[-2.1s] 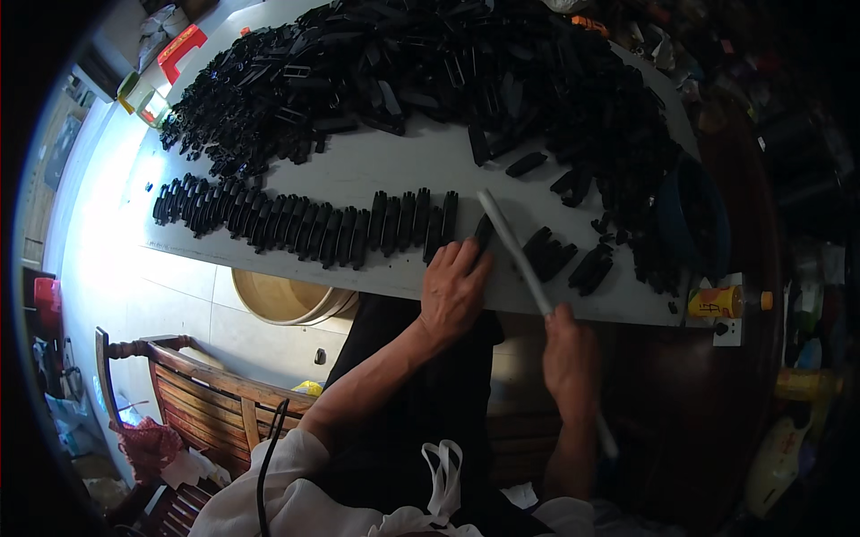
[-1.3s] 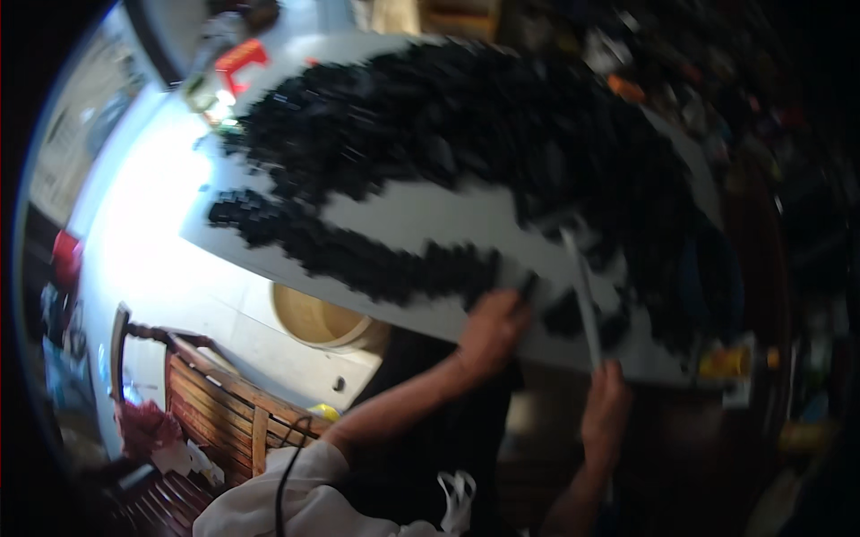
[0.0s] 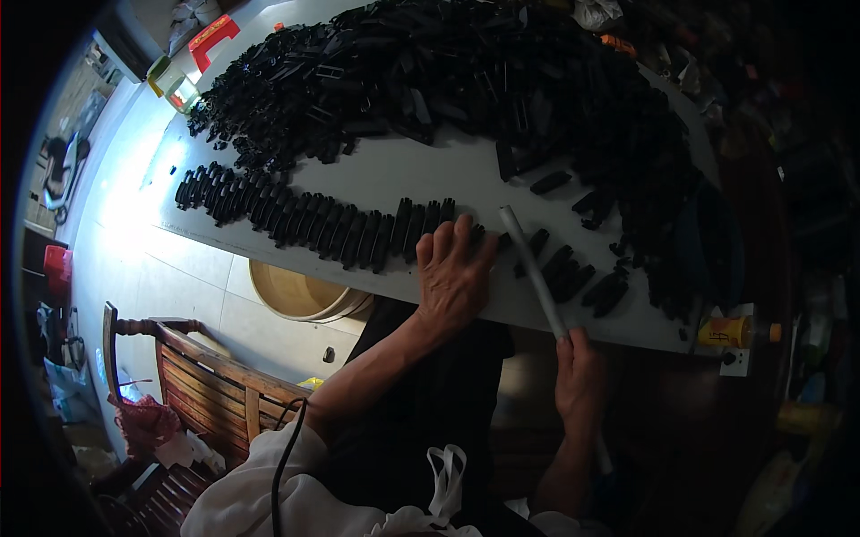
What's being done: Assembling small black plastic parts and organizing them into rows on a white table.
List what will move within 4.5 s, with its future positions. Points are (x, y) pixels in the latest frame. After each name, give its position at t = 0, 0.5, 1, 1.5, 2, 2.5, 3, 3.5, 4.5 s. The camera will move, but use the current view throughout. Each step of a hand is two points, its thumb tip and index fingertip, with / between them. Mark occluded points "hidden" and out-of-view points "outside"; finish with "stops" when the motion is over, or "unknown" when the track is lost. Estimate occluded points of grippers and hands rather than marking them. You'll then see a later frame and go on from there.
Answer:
long gray metal rod: (555, 322) (575, 319) (579, 311) (547, 321) (558, 316) (564, 317) (555, 299) (552, 305) (537, 303)
oblong black plastic part: (499, 246) (504, 252) (516, 258) (516, 258) (516, 258) hidden hidden hidden hidden
oblong black plastic part: (474, 238) (468, 241) (470, 235) (483, 244) (482, 246) (505, 251) (505, 251) (505, 251) hidden
oblong black plastic part: (446, 215) (446, 215) (446, 215) (446, 215) (446, 215) (446, 211) (470, 230) (474, 234) (493, 240)
oblong black plastic part: (430, 220) (430, 220) (430, 220) (430, 220) (430, 220) (430, 220) (430, 220) (430, 220) (454, 228)
left hand: (484, 264)/(490, 234) (493, 273)/(492, 264) (496, 271)/(487, 243) (476, 260)/(467, 253) (479, 261)/(471, 252) (461, 250)/(454, 216) (466, 259)/(464, 246) (461, 260)/(462, 256) (454, 252)/(448, 235)
right hand: (562, 336)/(560, 345) (573, 334)/(568, 344) (585, 330)/(576, 343) (552, 339)/(554, 346) (558, 337)/(559, 348) (570, 334)/(566, 346) (552, 322)/(556, 329) (552, 323)/(552, 333) (544, 316)/(541, 327)

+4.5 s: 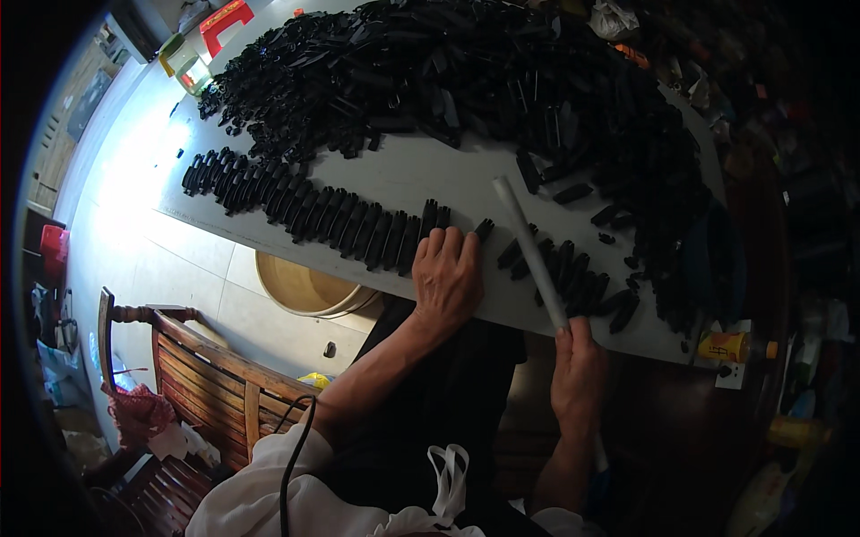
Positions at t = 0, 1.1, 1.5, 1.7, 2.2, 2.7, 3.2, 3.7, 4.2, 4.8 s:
long gray metal rod: (556, 311) (540, 310) (538, 310) (558, 301) (567, 296) (535, 306) (549, 290) (536, 308) (527, 296) (531, 296)
oblong black plastic part: (481, 234) (499, 248) (499, 248) (499, 248) hidden hidden hidden hidden hidden hidden
oblong black plastic part: (442, 220) (469, 232) (469, 235) (470, 234) (483, 238) (480, 239) (480, 239) hidden hidden hidden
oblong black plastic part: (427, 220) (427, 220) (427, 220) (427, 220) (427, 220) (460, 225) (463, 226) (480, 234) hidden hidden
oblong black plastic part: hidden hidden hidden hidden hidden hidden hidden (417, 233) (444, 229) (463, 238)
left hand: (476, 256)/(471, 240) (460, 258)/(462, 231) (461, 256)/(460, 238) (461, 256)/(460, 239) (472, 262)/(467, 222) (448, 252)/(453, 225) (453, 252)/(456, 227) (427, 268)/(418, 243) (437, 261)/(443, 237) (422, 263)/(415, 233)
right hand: (562, 325)/(558, 335) (548, 322)/(550, 336) (546, 318)/(548, 331) (557, 321)/(555, 331) (569, 312)/(565, 328) (542, 314)/(543, 325) (551, 305)/(554, 320) (542, 321)/(543, 334) (526, 310)/(530, 322) (540, 311)/(541, 329)

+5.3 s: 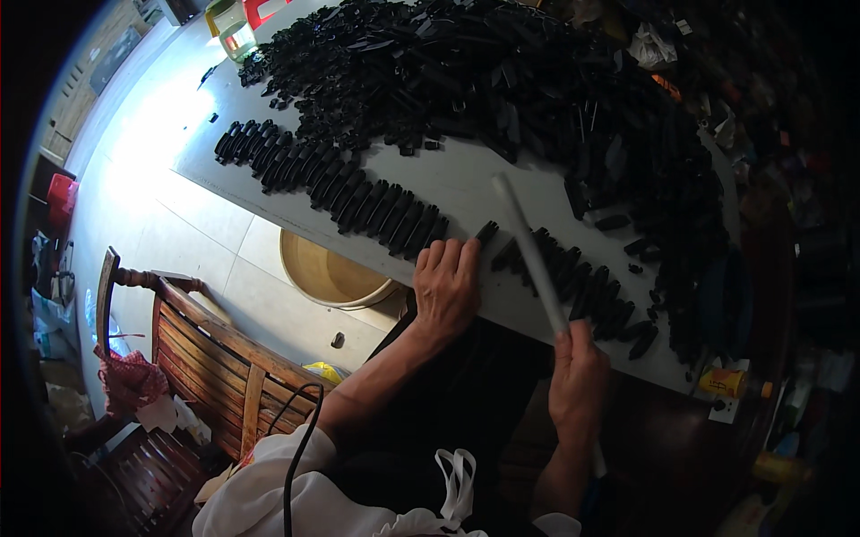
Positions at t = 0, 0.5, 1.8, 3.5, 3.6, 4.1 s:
long gray metal rod: (556, 315) (573, 308) (602, 387) hidden hidden hidden
oblong black plastic part: (434, 232) (434, 232) (471, 237) hidden hidden hidden
bunch of black plastic parts: hidden hidden (551, 270) (571, 265) (571, 265) (569, 253)
left hand: (468, 263)/(474, 241) (481, 263)/(482, 244) (455, 258)/(464, 241) (550, 236)/(540, 191) (551, 235)/(539, 188) (562, 229)/(561, 199)
right hand: (561, 328)/(559, 337) (574, 324)/(570, 339) (593, 405)/(585, 406) (565, 257)/(602, 245) (566, 256)/(603, 244) (568, 247)/(594, 227)

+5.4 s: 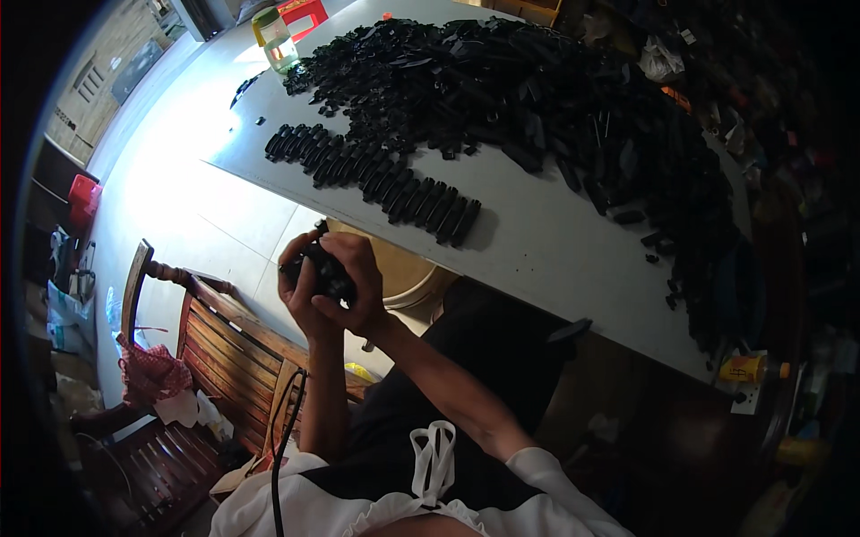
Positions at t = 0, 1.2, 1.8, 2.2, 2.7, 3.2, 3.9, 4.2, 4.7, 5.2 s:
oblong black plastic part: hidden (523, 164) (323, 195) (339, 258) (389, 296) (433, 319) hidden hidden hidden hidden
oblong black plastic part: (524, 157) (571, 199) (400, 282) hidden hidden hidden hidden hidden hidden hidden
left hand: (307, 257)/(306, 234) (518, 156)/(524, 149) (325, 172)/(333, 148) (337, 242)/(346, 231) (375, 271)/(401, 273) (428, 289)/(439, 294) (344, 250)/(348, 252) (312, 264)/(320, 259) (308, 276)/(318, 274) (442, 318)/(440, 325)
right hand: (313, 298)/(328, 238) (565, 201)/(569, 191) (416, 290)/(413, 261) (470, 363)/(464, 349) (481, 367)/(482, 355) (436, 341)/(446, 341) (569, 354)/(568, 356) (570, 332)/(570, 337) (574, 303)/(574, 303) (571, 396)/(582, 399)

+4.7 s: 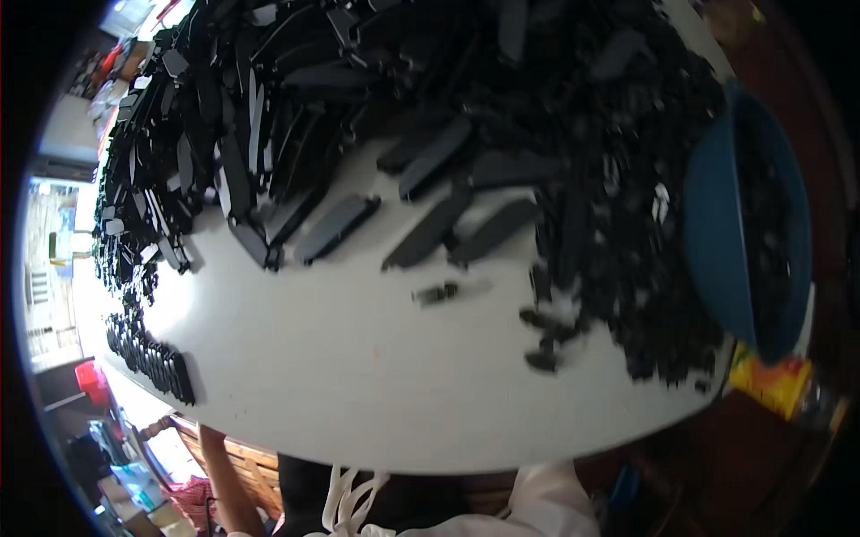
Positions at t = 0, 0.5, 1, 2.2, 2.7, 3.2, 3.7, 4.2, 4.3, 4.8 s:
long gray metal rod: hidden hidden hidden hidden (498, 484) (297, 415) (303, 399) (276, 407) (269, 412) (257, 405)
oblong black plastic part: hidden (483, 432) (315, 471) hidden hidden hidden hidden hidden hidden hidden
oblong black plastic part: (181, 377) (181, 377) (181, 377) (175, 375) (178, 390) (190, 385) (197, 372) (177, 397) stops
oblong black plastic part: hidden hidden hidden hidden (146, 407) (146, 407) (146, 407) (166, 388) (173, 383) (188, 367)
left hand: (208, 396)/(217, 386) (262, 434)/(270, 437) (307, 479)/(309, 452) (214, 368)/(183, 355) (216, 382)/(198, 367) (237, 375)/(213, 363) (255, 370)/(230, 351) (218, 375)/(192, 364) (221, 371)/(199, 361) (224, 369)/(201, 359)
right hand: (493, 261)/(494, 260) (475, 450)/(495, 449) (327, 486)/(333, 480) (564, 465)/(574, 461) (489, 500)/(488, 486) (299, 432)/(322, 436) (308, 423)/(338, 438) (279, 422)/(300, 428) (268, 425)/(294, 432) (262, 430)/(287, 435)

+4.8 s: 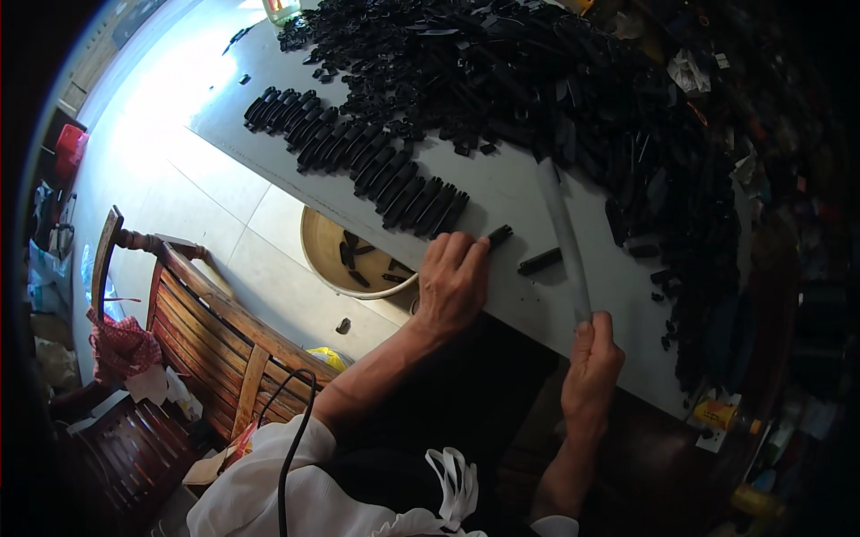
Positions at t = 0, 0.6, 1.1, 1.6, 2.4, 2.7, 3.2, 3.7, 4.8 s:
long gray metal rod: (582, 303) (547, 296) (560, 294) (538, 295) (561, 280) (562, 273) (550, 279) (525, 271) (428, 251)
oblong black plastic part: (496, 239) (513, 252) (513, 252) (513, 252) (513, 252) (513, 252) (513, 252) hidden hidden
oblong black plastic part: (449, 215) (475, 222) (475, 226) (502, 239) (502, 239) (502, 239) (502, 239) hidden hidden
oblong black plastic part: hidden (448, 204) (448, 204) (452, 208) (464, 212) (469, 214) (479, 224) (479, 224) hidden
oblong black plastic part: hidden hidden hidden (430, 195) (430, 195) (430, 195) (432, 197) (456, 207) hidden
left hand: (487, 260)/(490, 240) (472, 244)/(472, 233) (468, 246)/(465, 221) (445, 233)/(440, 210) unknown
right hand: (580, 320)/(579, 331) (552, 305)/(553, 320) (562, 307)/(563, 325) (540, 308)/(543, 321) (560, 300)/(559, 312) (566, 287)/(562, 308) (554, 290)/(552, 309) (527, 277)/(535, 296) (417, 275)/(431, 241)

